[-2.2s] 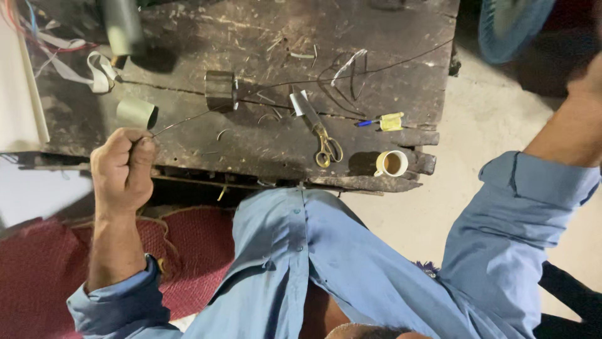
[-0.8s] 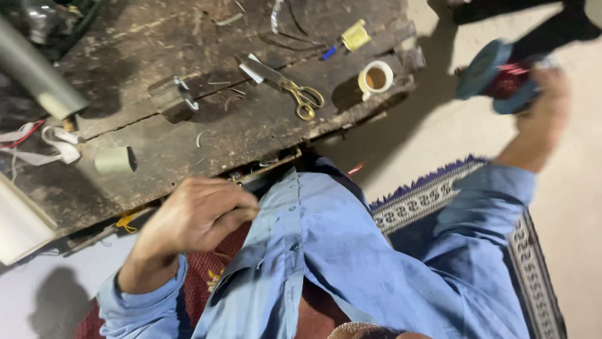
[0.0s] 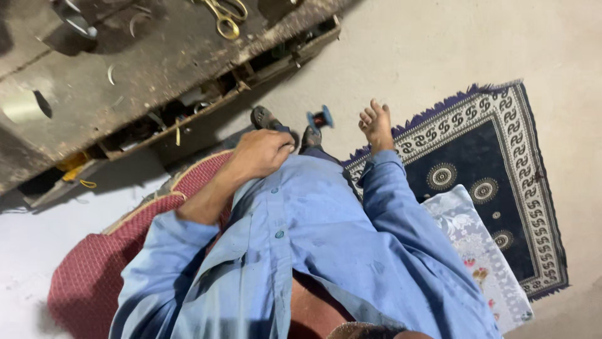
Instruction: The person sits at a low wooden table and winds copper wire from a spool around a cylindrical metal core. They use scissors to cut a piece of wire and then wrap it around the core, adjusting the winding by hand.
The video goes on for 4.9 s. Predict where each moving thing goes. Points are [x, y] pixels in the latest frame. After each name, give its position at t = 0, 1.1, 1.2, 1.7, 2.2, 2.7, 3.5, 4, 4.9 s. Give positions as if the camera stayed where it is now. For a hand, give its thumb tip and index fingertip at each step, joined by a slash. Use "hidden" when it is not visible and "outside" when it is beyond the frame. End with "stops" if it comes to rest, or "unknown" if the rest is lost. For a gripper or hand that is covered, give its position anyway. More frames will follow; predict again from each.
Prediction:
strand of copper wire: hidden [313, 100] [294, 100] [225, 130] [153, 81] [81, 63] [65, 0] [94, 54] [78, 67]
brass-handled scissors: [220, 11] [220, 11] [220, 11] [220, 11] [220, 11] [220, 11] [220, 11] [220, 11] outside
left hand: [290, 149]/[290, 145] [176, 138]/[183, 138] [148, 148]/[152, 147] [143, 152]/[144, 146] [127, 89]/[126, 83] [45, 69]/[39, 63] outside outside outside
right hand: [371, 93]/[385, 99] [419, 79]/[423, 73] [424, 79]/[427, 71] [277, 87]/[275, 71] [184, 79]/[174, 66] [120, 63]/[117, 58] [146, 14]/[149, 18] [171, 56]/[172, 59] [254, 22]/outside

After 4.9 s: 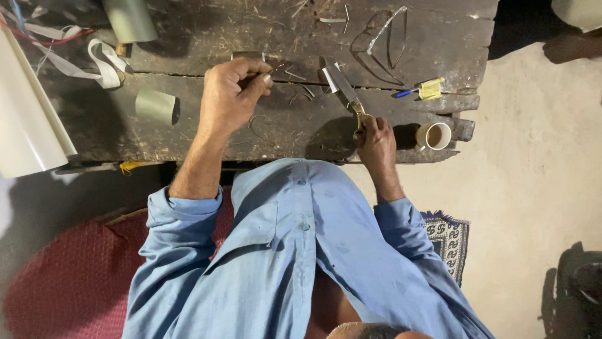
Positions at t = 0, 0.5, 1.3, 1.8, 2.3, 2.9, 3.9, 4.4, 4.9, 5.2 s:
strand of copper wire: [256, 127] [289, 57] [313, 71] [313, 82] [319, 90] [322, 93] [306, 117] [423, 193] [379, 115] [376, 117]
brass-handled scissors: [354, 104] [352, 107] [320, 97] [321, 107] [324, 112] [326, 114] [360, 87] stops
small white paper piece: [332, 78] [332, 78] [332, 78] [332, 78] [332, 78] [332, 78] [332, 78] [332, 78] [332, 78] [326, 101]
left hand: [267, 76]/[268, 68] [280, 63]/[279, 58] [304, 78]/[305, 73] [308, 89]/[302, 89] [314, 97]/[311, 94] [317, 95]/[317, 90] [308, 39]/[313, 39] outside [342, 103]/[338, 69] [322, 92]/[334, 77]
right hand: [362, 134]/[366, 117] [349, 134]/[361, 127] [314, 132]/[324, 129] [325, 138]/[327, 137] [326, 142]/[331, 139] [325, 143]/[329, 145] [315, 135]/[305, 126] [368, 138]/[360, 138] [386, 127]/[377, 128] [382, 127]/[376, 126]

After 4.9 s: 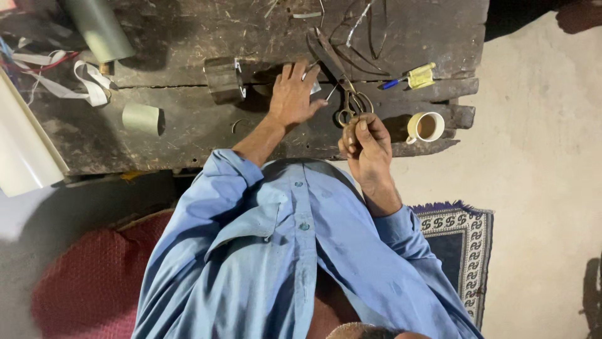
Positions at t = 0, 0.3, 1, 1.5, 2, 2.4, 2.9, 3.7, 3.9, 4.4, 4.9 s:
strand of copper wire: [357, 111] [353, 113] [317, 102] [371, 167] [264, 115] [281, 119] [226, 103] [347, 152] [356, 149] [351, 132] [335, 114]
brass-handled scissors: [344, 83] [344, 83] [344, 83] [344, 83] [344, 83] [344, 83] [344, 83] [340, 85] [340, 84] [348, 48] [351, 43]
small white paper piece: [313, 85] [307, 100] [198, 110] [108, 119] stops
left hand: [326, 100]/[317, 66] [304, 90]/[315, 74] [220, 137]/[217, 126] [176, 94]/[172, 89] [248, 91]/[260, 89] [263, 87]/[270, 88] outside [339, 100]/[362, 90] [332, 85]/[354, 81] [344, 46]/[369, 29] [328, 108]/[343, 95]
right hand: [365, 123]/[357, 125] [359, 124]/[353, 123] [333, 116]/[326, 117] [308, 121]/[303, 122] [285, 134]/[280, 133] [288, 131]/[284, 133] [316, 167]/[310, 168] [357, 156]/[351, 155] [365, 155]/[359, 155] [358, 145]/[352, 146] [345, 132]/[339, 132]

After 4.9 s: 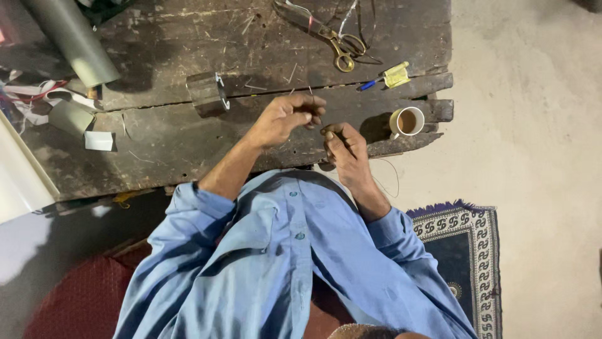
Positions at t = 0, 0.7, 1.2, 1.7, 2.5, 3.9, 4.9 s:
strand of copper wire: [318, 118] [252, 117] [258, 126] [224, 125] [257, 98] [233, 148] [265, 143]
left hand: [311, 113]/[324, 100] [200, 90]/[207, 89] [249, 121]/[249, 119] [97, 53]/[96, 58] [222, 115]/[227, 120] [209, 117]/[214, 127] [216, 128]/[212, 137]
right hand: [330, 134]/[324, 135] [291, 142]/[288, 141] [275, 144]/[274, 144] [287, 168]/[286, 163] [289, 114]/[287, 111] [245, 150]/[246, 144] [242, 138]/[242, 132]

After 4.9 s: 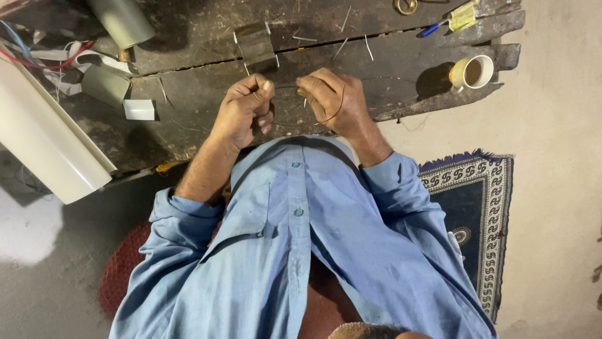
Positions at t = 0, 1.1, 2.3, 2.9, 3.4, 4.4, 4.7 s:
strand of copper wire: [325, 99] [325, 89] [336, 94] [301, 65] [312, 49] [285, 50] [285, 50]
left hand: [269, 83]/[265, 94] [254, 78]/[255, 92] [251, 73]/[248, 82] [253, 62]/[254, 65] [243, 55]/[227, 39] [227, 56]/[226, 37] [239, 66]/[230, 38]
right hand: [299, 94]/[302, 87] [300, 115]/[299, 111] [321, 111]/[346, 55] [324, 65]/[322, 66] [333, 50]/[331, 54] [283, 50]/[289, 44] [285, 52]/[292, 47]

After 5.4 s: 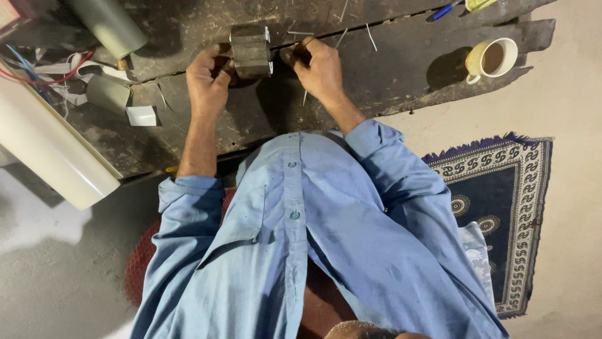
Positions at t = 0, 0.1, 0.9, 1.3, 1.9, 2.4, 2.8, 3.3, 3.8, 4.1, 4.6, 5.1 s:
strand of copper wire: [280, 46] [281, 46] [280, 35] [280, 33] [280, 31] [230, 33] [227, 29] [228, 32] [294, 30] [289, 37] [290, 42] [338, 70]
cylindrical metal core: [250, 52] [250, 51] [250, 52] [251, 52] [257, 51] [262, 47] [266, 45] [267, 43] [256, 46] [257, 46] [255, 46] [305, 73]
left hand: [234, 56]/[228, 40] [229, 61]/[221, 40] [226, 57]/[225, 28] [224, 55]/[222, 41] [221, 47]/[222, 26] [215, 38]/[209, 21] [206, 28]/[199, 22] [215, 47]/[207, 23] [234, 42]/[234, 30] [231, 50]/[236, 31] [233, 44]/[233, 33] [276, 73]/[283, 59]
right hand: [287, 53]/[295, 47] [281, 52]/[291, 47] [283, 36]/[292, 28] [280, 33]/[292, 27] [287, 39]/[289, 28] [285, 34]/[279, 23] [289, 34]/[279, 16] [287, 32]/[281, 20] [303, 35]/[311, 14] [289, 41]/[295, 29] [302, 44]/[310, 31] [349, 77]/[357, 72]

